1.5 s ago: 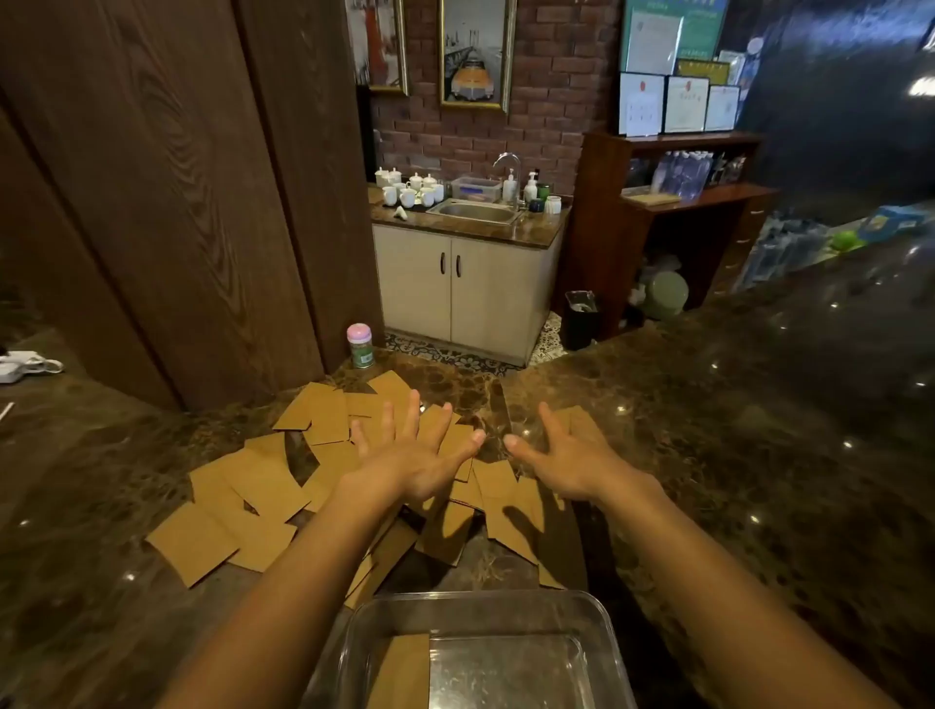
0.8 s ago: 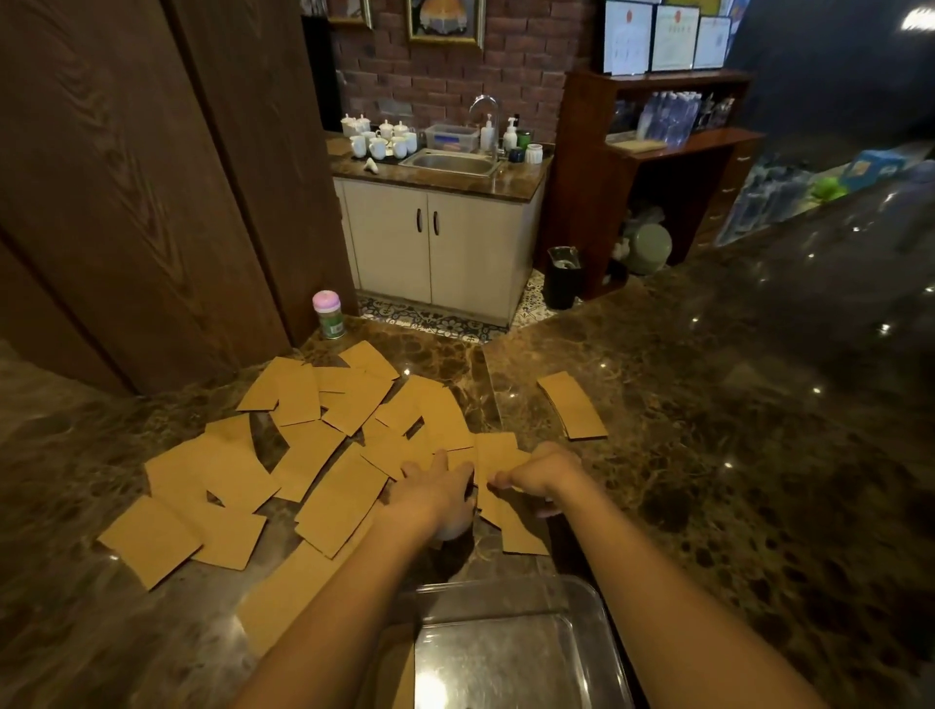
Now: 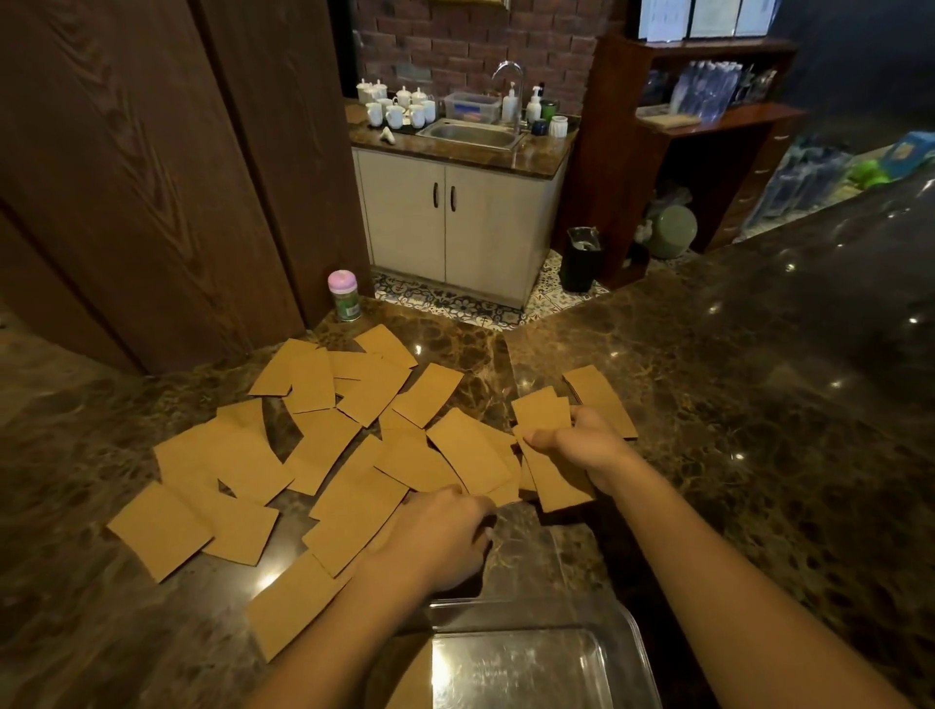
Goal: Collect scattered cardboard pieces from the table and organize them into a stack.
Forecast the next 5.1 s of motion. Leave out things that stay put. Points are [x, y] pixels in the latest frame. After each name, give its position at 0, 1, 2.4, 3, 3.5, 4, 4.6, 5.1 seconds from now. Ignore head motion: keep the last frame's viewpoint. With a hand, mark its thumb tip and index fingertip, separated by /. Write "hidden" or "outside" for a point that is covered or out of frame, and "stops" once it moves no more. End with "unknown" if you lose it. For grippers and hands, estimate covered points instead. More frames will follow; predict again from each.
stack of brown cardboard sleeves: [549, 450] [599, 456] [529, 548] [547, 615] [556, 610] [561, 595] [545, 600] [535, 597]
left hand: [493, 526]/[496, 507] [535, 506]/[530, 463] [475, 537]/[460, 496] [481, 584]/[531, 573] [486, 594]/[528, 606] [469, 542]/[474, 561] [512, 564]/[517, 528] [521, 594]/[484, 525]
right hand: [527, 440]/[533, 424] [591, 438]/[595, 418] [553, 524]/[544, 482] [571, 573]/[562, 525] [558, 569]/[537, 521] [570, 555]/[568, 505] [564, 563]/[547, 525] [577, 561]/[552, 519]

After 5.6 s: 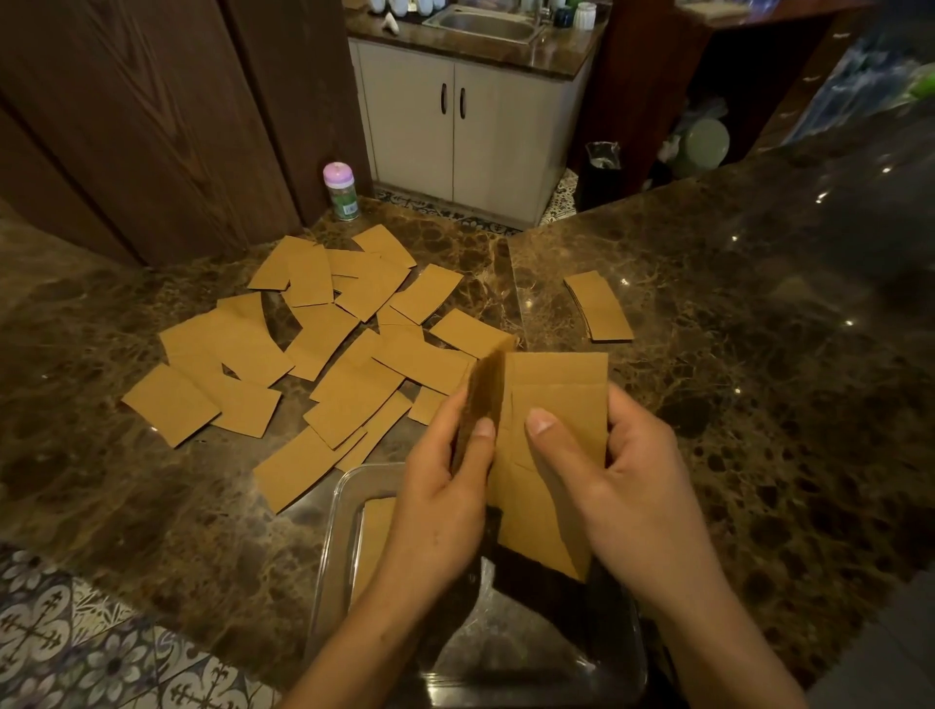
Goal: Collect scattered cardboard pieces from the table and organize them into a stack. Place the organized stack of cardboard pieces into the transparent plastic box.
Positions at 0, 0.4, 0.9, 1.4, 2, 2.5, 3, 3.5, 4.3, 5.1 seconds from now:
stack of brown cardboard sleeves: [538, 453] [546, 440] [509, 411] [520, 431] [506, 443] [513, 442] [496, 477] [500, 477] [477, 491] [383, 577]
left hand: [494, 419]/[504, 376] [491, 441]/[492, 410] [455, 393]/[457, 362] [495, 427]/[491, 388] [514, 461]/[496, 406] [507, 463]/[500, 412] [494, 428]/[509, 369] [512, 433]/[515, 364] [497, 449]/[501, 384] [348, 572]/[364, 499]
right hand: [542, 415]/[535, 384] [568, 395]/[548, 372] [538, 380]/[532, 353] [557, 393]/[539, 366] [527, 415]/[514, 386] [552, 398]/[542, 379] [496, 421]/[548, 359] [501, 604]/[499, 440] [473, 601]/[475, 436] [385, 663]/[376, 534]

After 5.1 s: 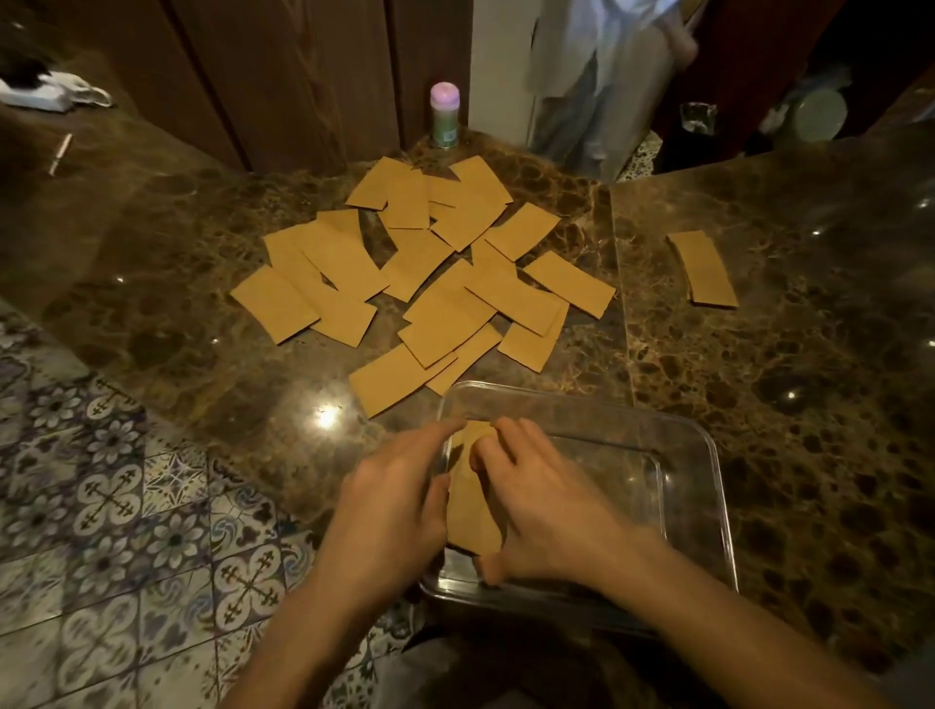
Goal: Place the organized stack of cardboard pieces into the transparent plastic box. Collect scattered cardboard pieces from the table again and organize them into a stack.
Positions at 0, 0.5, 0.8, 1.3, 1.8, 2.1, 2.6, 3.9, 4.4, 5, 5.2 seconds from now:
stack of brown cardboard sleeves: [472, 490] [472, 479] [476, 476] [483, 472] [491, 454] stops
stack of brown cardboard sleeves: [482, 304] [482, 304] [482, 304] [482, 304] [482, 304] [494, 297] [499, 304] [548, 285] [538, 248] [543, 235] [546, 241]
single brown cardboard sleeve: [390, 379] [390, 379] [390, 379] [390, 379] [389, 370] [389, 365] [388, 357] hidden [557, 333] stops
left hand: [450, 476]/[473, 411] [439, 482]/[463, 437] [439, 477]/[459, 455] [467, 472]/[490, 454] [492, 348]/[459, 291] [495, 350]/[468, 290] [504, 340]/[494, 287] [505, 267]/[513, 250] [541, 246]/[535, 231] [543, 260]/[521, 222] [560, 260]/[550, 222]
right hand: [471, 564]/[470, 450] [462, 547]/[466, 434] [467, 555]/[473, 461] [453, 530]/[468, 450] [532, 283]/[552, 257] [501, 310]/[560, 241] [501, 301]/[564, 267] [567, 264]/[560, 259] [578, 218]/[588, 197] [624, 239]/[615, 194] [623, 285]/[584, 241]

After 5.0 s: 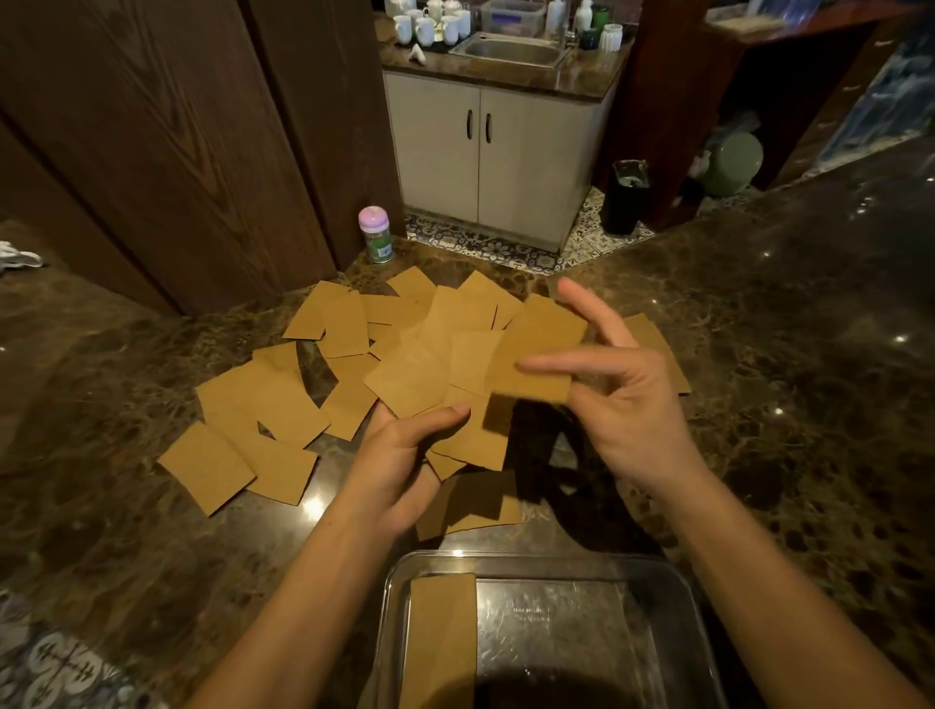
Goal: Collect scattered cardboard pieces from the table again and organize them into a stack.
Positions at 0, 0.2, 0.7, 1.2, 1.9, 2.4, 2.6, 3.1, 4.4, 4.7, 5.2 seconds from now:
stack of brown cardboard sleeves: [470, 373] [476, 374] [486, 391] [476, 367] [500, 380] [501, 392] [497, 392] [504, 420] [534, 385] [538, 375] [543, 397]
left hand: [466, 416]/[444, 366] [485, 411]/[473, 364] [496, 419]/[478, 369] [477, 397]/[456, 360] [517, 413]/[494, 360] [454, 385]/[453, 356] [475, 403]/[450, 358] [473, 403]/[456, 369] [455, 387]/[464, 365] [500, 411]/[500, 369] [484, 412]/[478, 376]
right hand: [546, 381]/[524, 349] [559, 416]/[505, 392] [522, 402]/[536, 321] [574, 370]/[573, 336] [523, 403]/[525, 366] [549, 403]/[542, 371] [530, 420]/[522, 379] [548, 448]/[536, 413] [571, 388]/[567, 350] [545, 394]/[558, 356] [584, 382]/[576, 348]

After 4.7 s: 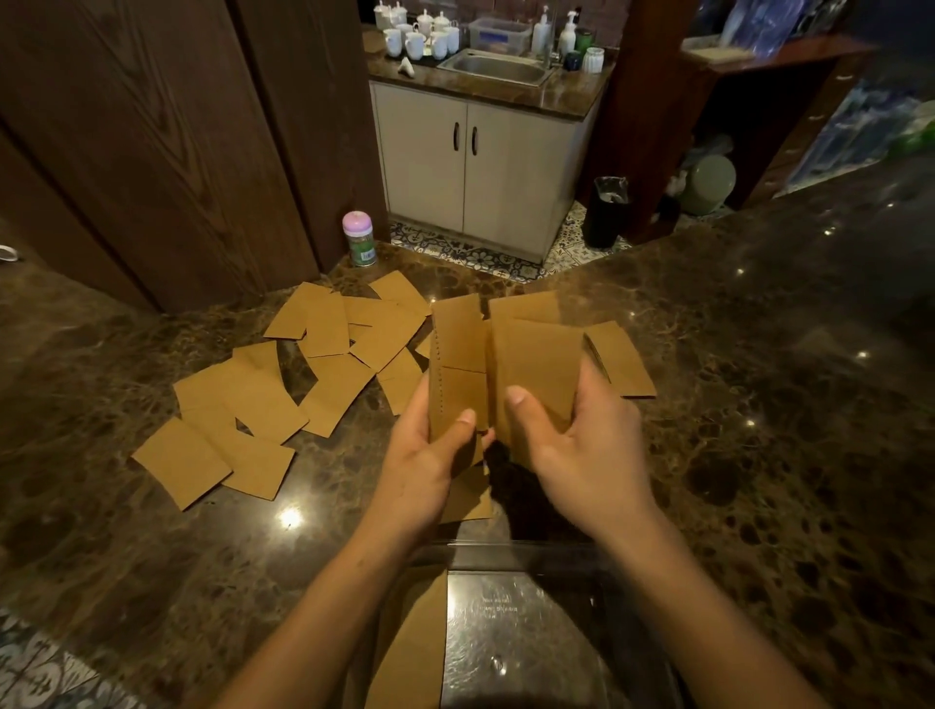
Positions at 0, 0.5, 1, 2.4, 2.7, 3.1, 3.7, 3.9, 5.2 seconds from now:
stack of brown cardboard sleeves: [508, 373] [513, 394] [496, 398] [498, 428] [518, 399] [519, 400] [522, 409] [513, 414] [489, 451]
left hand: [472, 405]/[473, 365] [456, 405]/[452, 371] [459, 410]/[431, 369] [464, 403]/[470, 391] [455, 394]/[462, 376] [447, 384]/[465, 371] [440, 353]/[499, 366] [457, 371]/[510, 372] [468, 376]/[514, 366]
right hand: [514, 388]/[526, 353] [550, 379]/[544, 347] [525, 397]/[527, 363] [510, 433]/[493, 401] [556, 394]/[537, 359] [553, 386]/[544, 354] [535, 400]/[506, 375] [532, 400]/[514, 367] [463, 556]/[491, 436]

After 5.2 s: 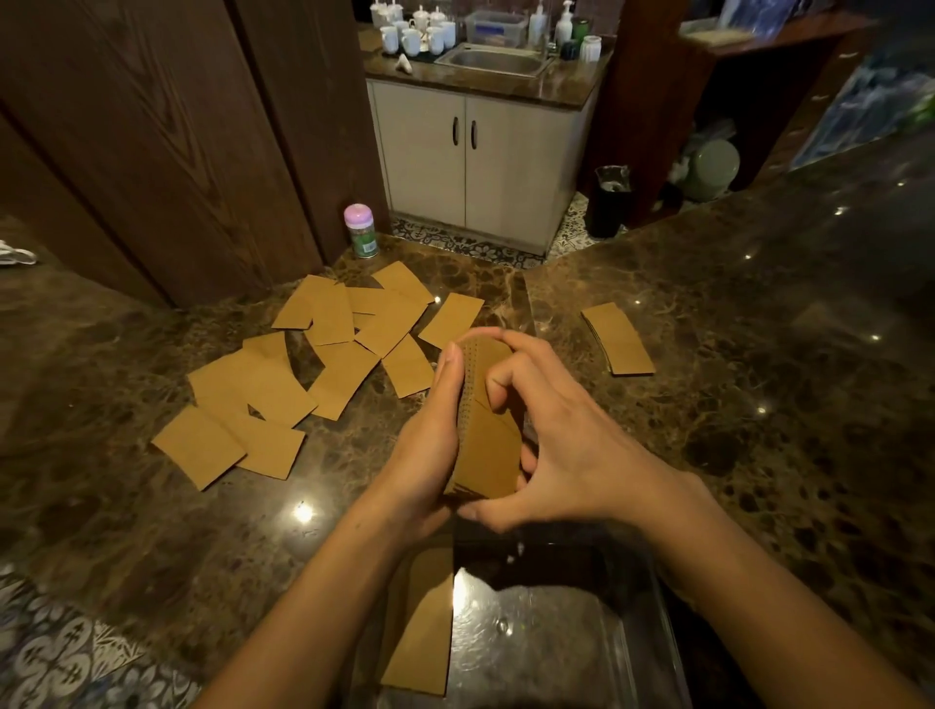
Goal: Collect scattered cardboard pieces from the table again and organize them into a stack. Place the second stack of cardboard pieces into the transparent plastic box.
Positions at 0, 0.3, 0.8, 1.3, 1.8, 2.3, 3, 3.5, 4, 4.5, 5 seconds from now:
stack of brown cardboard sleeves: [486, 417] [466, 441] [421, 519] [436, 602] [415, 633] [407, 627] [417, 614] [411, 611] [407, 608] [412, 605] [411, 597]
left hand: [465, 346]/[510, 337] [431, 360]/[486, 361] [393, 416]/[463, 419] [382, 495]/[388, 451] [391, 595]/[392, 524] [405, 623]/[352, 526] [405, 618]/[357, 525] [410, 600]/[378, 540] [339, 429]/[323, 411] [383, 482]/[382, 447] [401, 676]/[414, 495]
right hand: [464, 513]/[488, 402] [463, 542]/[474, 434] [420, 637]/[428, 496] outside/[425, 580] outside/[404, 599] outside/[411, 585] outside/[407, 582] outside/[417, 576] [392, 458]/[416, 431] [422, 647]/[459, 606] [392, 589]/[437, 588]

